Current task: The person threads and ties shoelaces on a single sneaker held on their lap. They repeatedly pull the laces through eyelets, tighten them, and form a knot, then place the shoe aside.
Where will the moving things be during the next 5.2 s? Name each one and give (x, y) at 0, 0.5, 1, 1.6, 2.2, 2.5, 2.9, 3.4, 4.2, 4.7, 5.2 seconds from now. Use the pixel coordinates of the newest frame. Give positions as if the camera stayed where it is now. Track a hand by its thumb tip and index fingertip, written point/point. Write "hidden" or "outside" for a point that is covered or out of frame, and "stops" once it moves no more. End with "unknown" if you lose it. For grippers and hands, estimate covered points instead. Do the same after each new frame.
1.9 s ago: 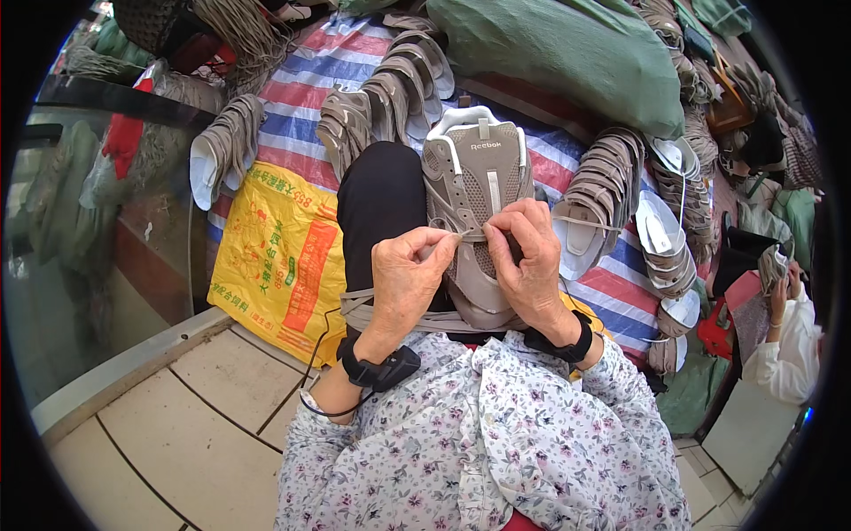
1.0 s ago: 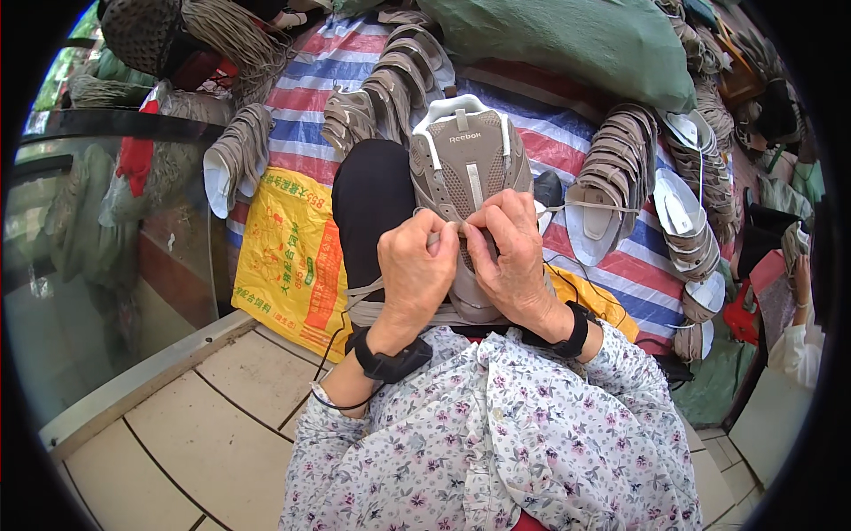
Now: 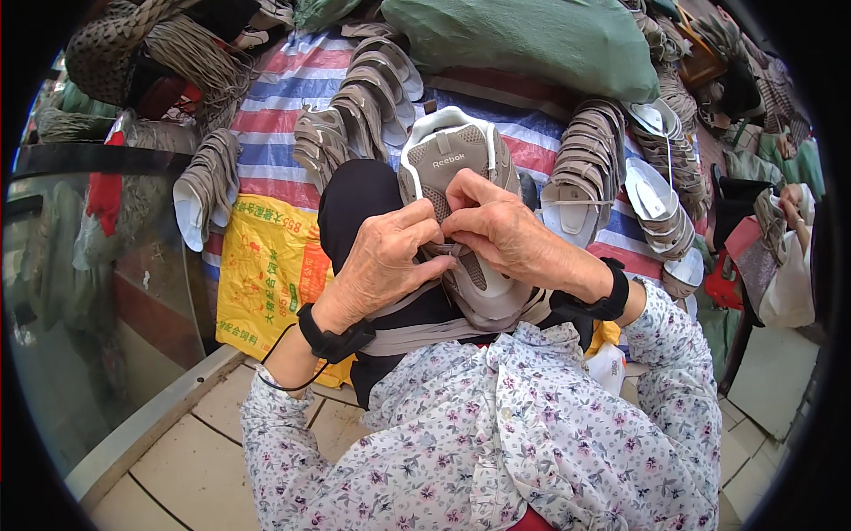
flat taupe shoelace: (449, 248) (450, 248) (453, 249) (474, 229) (465, 237) (467, 234) (470, 234) (470, 229) (480, 222) (474, 236) (475, 231)
left hand: (446, 262)/(433, 243) (445, 262)/(434, 258) (447, 259)/(436, 258) (438, 241)/(450, 226) (432, 277)/(431, 270) (445, 278)/(442, 284) (446, 279)/(466, 290) (449, 281)/(456, 289) (445, 219)/(441, 216) (443, 229)/(441, 221) (457, 232)/(457, 230)
right hand: (454, 241)/(448, 235) (458, 249)/(460, 243) (458, 241)/(459, 232) (632, 62)/(636, 62) (496, 214)/(490, 199) (498, 208)/(504, 203) (521, 177)/(524, 173) (569, 123)/(569, 125) (555, 161)/(547, 161) (547, 238)/(540, 245) (638, 236)/(637, 234)

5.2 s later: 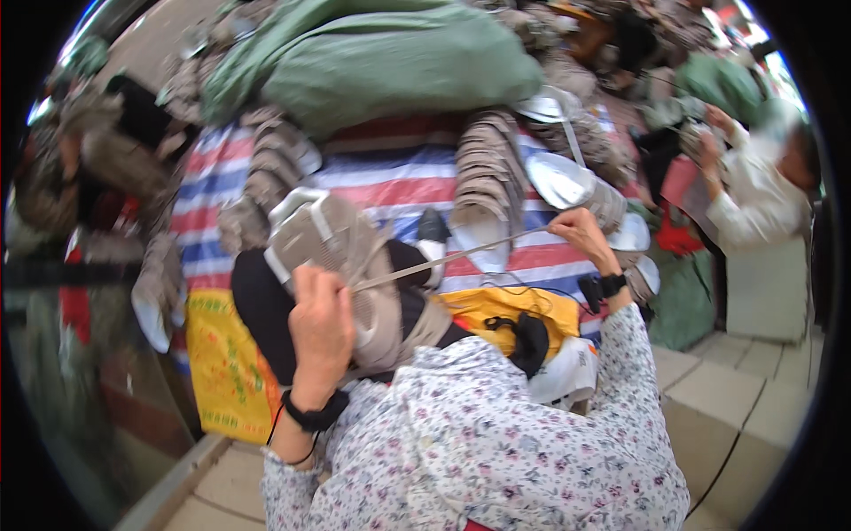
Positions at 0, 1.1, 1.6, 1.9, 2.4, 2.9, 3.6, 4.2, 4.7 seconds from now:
flat taupe shoelace: (372, 281) (349, 289) (353, 288) (360, 284) (359, 286) (357, 286) (353, 287) (339, 293) (336, 293)
left hand: (340, 290)/(337, 289) (162, 387)/(161, 373) (307, 287)/(306, 261) (339, 278)/(337, 255) (340, 276)/(345, 264) (341, 276)/(343, 264) (339, 282)/(341, 276) (313, 285)/(313, 279) (249, 286)/(250, 277)
right hand: (553, 229)/(553, 227) (684, 230)/(686, 228) (425, 246)/(415, 246) (382, 271)/(379, 277) (375, 279)/(375, 285) (369, 290)/(373, 290) (362, 289)/(366, 285) (362, 290)/(363, 284) (368, 271)/(374, 271)

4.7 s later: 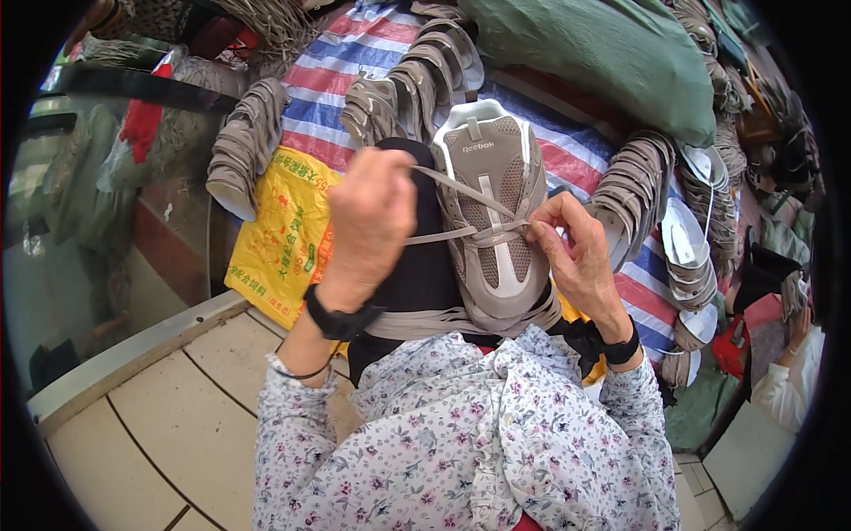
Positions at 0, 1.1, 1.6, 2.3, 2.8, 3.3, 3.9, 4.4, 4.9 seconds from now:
flat taupe shoelace: (499, 231) (508, 222) (499, 223) (507, 213) (506, 213) (504, 219) stops
left hand: (398, 172)/(408, 164) (79, 275)/(76, 267) unknown
right hand: (536, 227)/(542, 229) (563, 241)/(564, 234) (531, 244)/(519, 231) (664, 155)/(662, 161) (643, 214)/(643, 204) (545, 221)/(548, 211) (549, 222)/(549, 223) (551, 198)/(550, 204) (612, 207)/(611, 209)

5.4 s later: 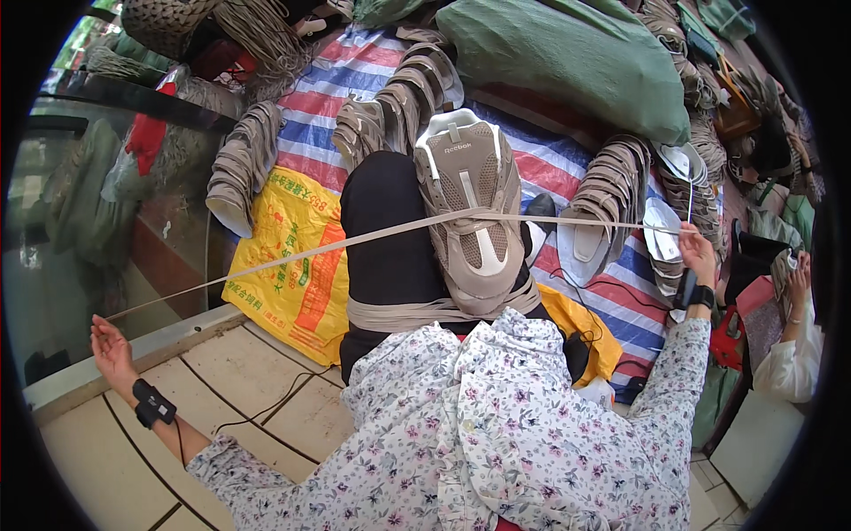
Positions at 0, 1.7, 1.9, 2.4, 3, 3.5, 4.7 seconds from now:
flat taupe shoelace: (475, 216) (476, 218) (473, 219) (474, 219) (472, 223) (487, 210) (460, 229)
left hand: (92, 334)/(92, 323) (425, 227)/(422, 234) (429, 226)/(424, 234) (447, 219)/(431, 227) (439, 211)/(451, 191) (455, 205)/(461, 191) (441, 231)/(444, 218)
right hand: (694, 233)/(689, 223) (512, 201)/(511, 204) (512, 202)/(511, 204) (506, 200)/(507, 197) (504, 206)/(505, 202) (521, 191)/(522, 188) (461, 220)/(457, 217)

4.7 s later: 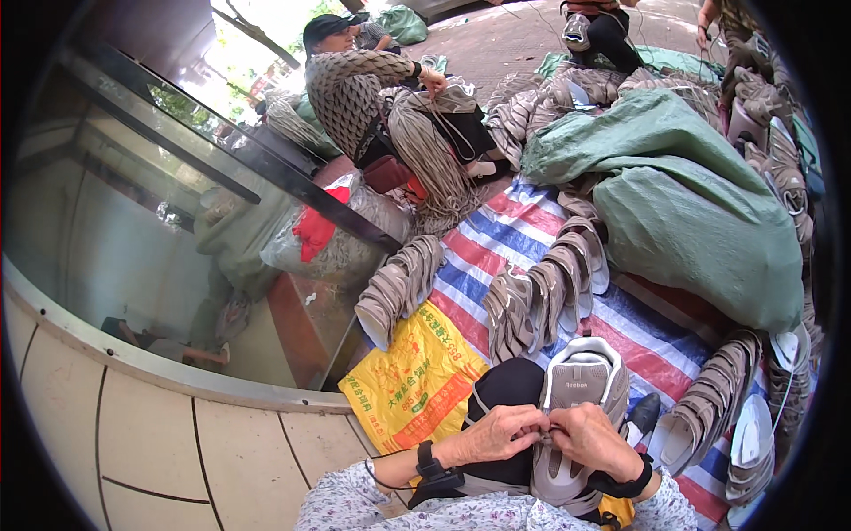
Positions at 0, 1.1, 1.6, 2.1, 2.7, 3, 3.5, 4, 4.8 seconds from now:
taupe and white sneaker upper: (577, 418) (583, 407) (579, 408) (586, 402) (583, 405) (572, 415) (571, 419) (574, 420) (582, 413)
flat taupe shoelace: (553, 438) (551, 432) (549, 437) (576, 434) (578, 435) (568, 428) (565, 425) (569, 423) (578, 418)
left hand: (537, 435)/(544, 426) (538, 438)/(548, 424) (534, 442)/(547, 423) (553, 429)/(563, 413) (585, 420)/(588, 421) (447, 350)/(460, 351) (276, 299)/(285, 294) (280, 301)/(288, 295) (248, 300)/(255, 295)
right hand: (557, 431)/(556, 428) (560, 430)/(564, 426) (560, 433)/(563, 433) (589, 417)/(590, 414) (602, 414)/(602, 414) (697, 364)/(695, 366) (582, 445)/(587, 432) (592, 425)/(594, 422) (589, 432)/(592, 429)

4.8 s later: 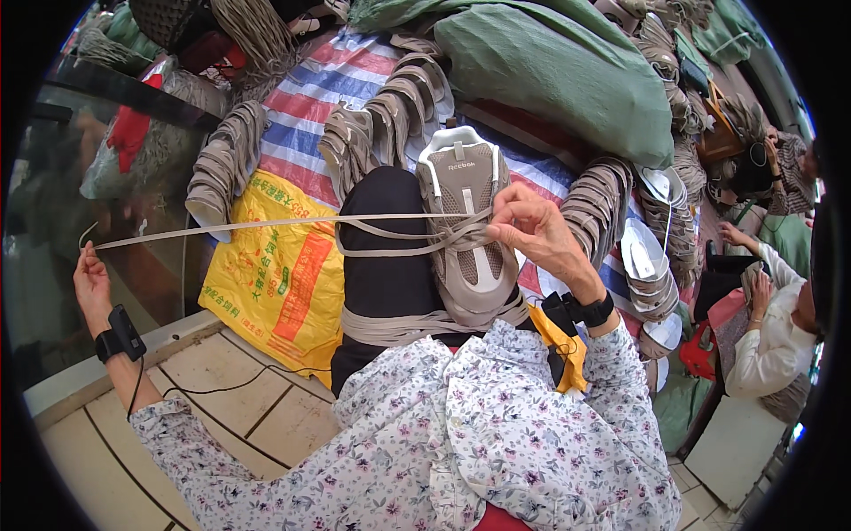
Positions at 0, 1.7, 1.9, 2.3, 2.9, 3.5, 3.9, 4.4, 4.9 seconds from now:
taupe and white sneaker upper: (468, 226) (465, 224) (466, 225) (468, 227) (465, 224) (466, 227) (471, 234) (480, 252) (464, 226)
flat taupe shoelace: (465, 231) (458, 236) (471, 228) (469, 231) (467, 229) (470, 227) (473, 231) (482, 249) (464, 221)
left hand: (82, 253)/(86, 242) (434, 231)/(448, 214) (440, 222)/(444, 206) (447, 213)/(446, 203) (408, 233)/(401, 235) (121, 258)/(129, 236) (48, 298)/(46, 280) unknown
right hand: (493, 232)/(495, 228) (703, 181)/(701, 175) (647, 164)/(648, 153) (491, 225)/(491, 213) (507, 189)/(502, 186) (582, 212)/(580, 210) (681, 217)/(677, 207) (729, 273)/(727, 268) (550, 207)/(543, 207)

